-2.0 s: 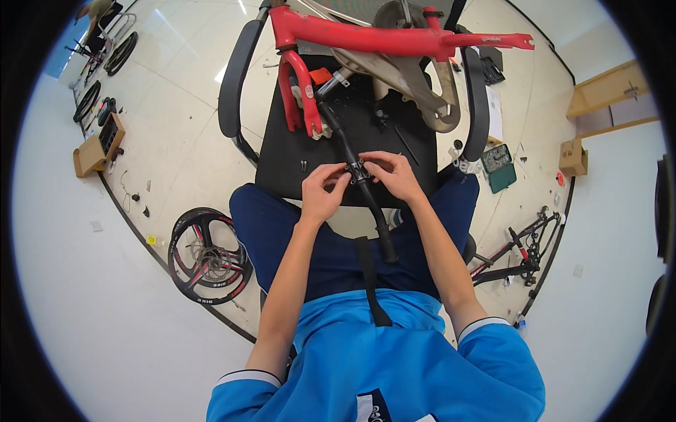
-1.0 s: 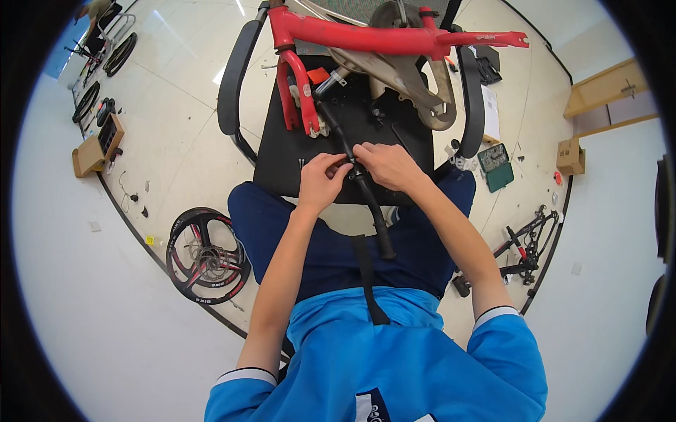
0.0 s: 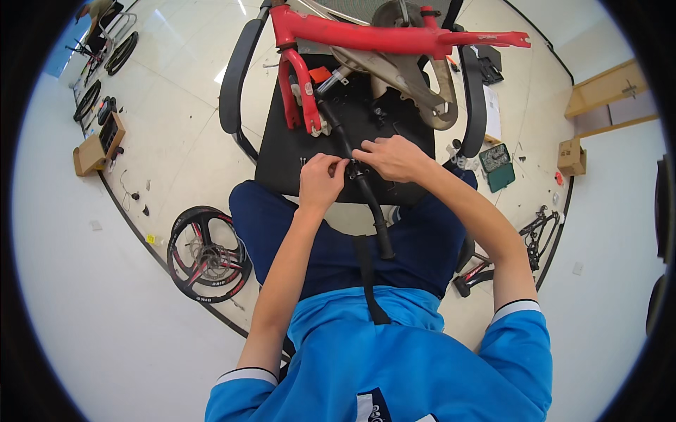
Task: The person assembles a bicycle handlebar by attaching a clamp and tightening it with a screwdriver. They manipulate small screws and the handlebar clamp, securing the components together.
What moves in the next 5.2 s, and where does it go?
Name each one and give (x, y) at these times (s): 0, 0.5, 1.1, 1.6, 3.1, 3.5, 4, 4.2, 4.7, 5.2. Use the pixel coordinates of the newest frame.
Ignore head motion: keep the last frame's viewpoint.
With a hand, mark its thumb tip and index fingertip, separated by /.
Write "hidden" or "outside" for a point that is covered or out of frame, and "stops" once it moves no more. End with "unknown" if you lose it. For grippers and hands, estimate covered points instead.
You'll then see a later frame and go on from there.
L-shaped hex key: hidden hidden hidden hidden (383, 155) (384, 154) (395, 133) (382, 133) (387, 141) (387, 145)
left hand: (344, 161)/(340, 161) (347, 163)/(345, 161) (347, 162)/(344, 159) (344, 163)/(343, 160) (347, 161)/(345, 158) (345, 161)/(344, 159) (344, 164)/(344, 159) (349, 162)/(349, 154) (360, 157)/(359, 151) (359, 158)/(357, 154)
right hand: (371, 164)/(362, 154) (363, 161)/(369, 157) (368, 162)/(364, 152) (363, 161)/(364, 152) (386, 166)/(395, 168) (389, 167)/(398, 167) (385, 146)/(388, 150) (380, 136)/(381, 136) (382, 141)/(382, 141) (382, 144)/(381, 144)

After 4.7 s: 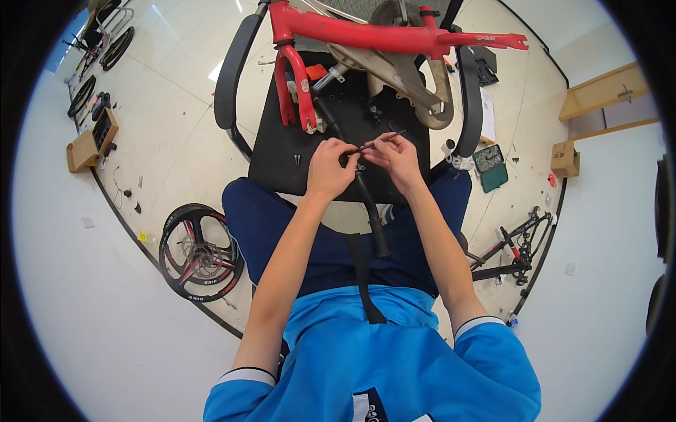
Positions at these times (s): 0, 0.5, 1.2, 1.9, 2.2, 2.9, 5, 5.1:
L-shaped hex key: (382, 139) (382, 143) (384, 141) (380, 143) (376, 150) (345, 175) stops
right hand: (378, 139)/(377, 139) (378, 142)/(376, 142) (381, 140)/(380, 140) (377, 143)/(376, 143) (379, 148)/(378, 150) (338, 207)/(340, 199) (340, 197)/(340, 189) (333, 197)/(334, 190)

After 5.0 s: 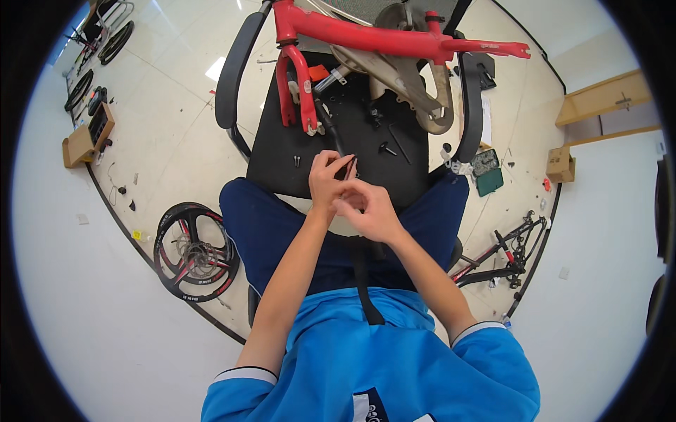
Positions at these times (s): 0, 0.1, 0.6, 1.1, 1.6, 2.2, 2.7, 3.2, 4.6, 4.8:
black handlebar: (350, 172) (350, 171) (347, 181) (350, 181) (351, 178) (356, 179) (357, 178) (361, 176) stops
L-shaped hex key: (350, 173) (348, 173) (349, 140) (369, 149) (360, 177) (377, 145) (364, 125) (370, 132) (383, 143) (377, 146)
left hand: (351, 164)/(350, 156) (351, 165)/(350, 157) (346, 169)/(345, 161) (350, 162)/(349, 154) (351, 164)/(353, 154) (352, 164)/(349, 150) (354, 164)/(352, 156) (360, 162)/(357, 154) (377, 148)/(379, 139) (374, 147)/(373, 139)
right hand: (341, 199)/(341, 191) (334, 200)/(334, 192) (336, 114)/(342, 121) (386, 129)/(386, 140) (361, 201)/(364, 200) (375, 163)/(371, 166) (361, 143)/(359, 141) (363, 150)/(363, 149) (369, 154)/(373, 149) (366, 151)/(371, 153)

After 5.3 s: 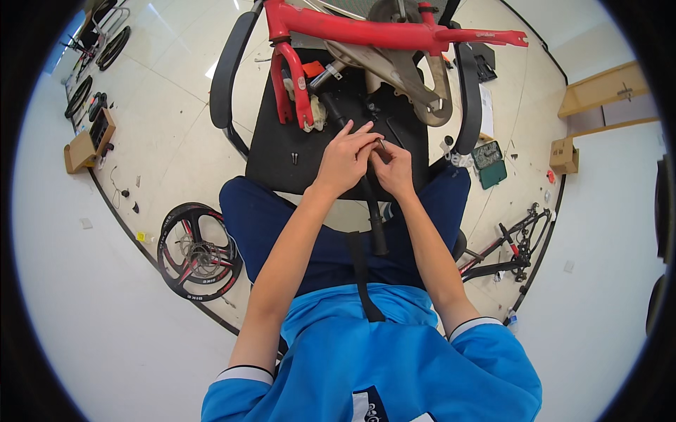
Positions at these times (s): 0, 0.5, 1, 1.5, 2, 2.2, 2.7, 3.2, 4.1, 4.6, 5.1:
L-shaped hex key: (380, 142) (375, 142) (368, 134) (381, 139) (374, 142) (374, 142) (369, 145) (368, 163) (354, 174) (362, 172) (365, 167)
left hand: (374, 143)/(378, 135) (369, 143)/(370, 137) (366, 151)/(360, 133) (363, 166)/(356, 149) (365, 167)/(357, 150) (367, 163)/(359, 151) (357, 152)/(352, 152) stops
right hand: (368, 149)/(367, 143) (366, 148)/(368, 144) (367, 145)/(366, 139) (393, 146)/(391, 139) (395, 141)/(390, 136) (396, 140)/(390, 133) (384, 144)/(382, 136) (376, 181)/(377, 172) (353, 207)/(349, 195) (366, 207)/(360, 198) (367, 181)/(363, 163)

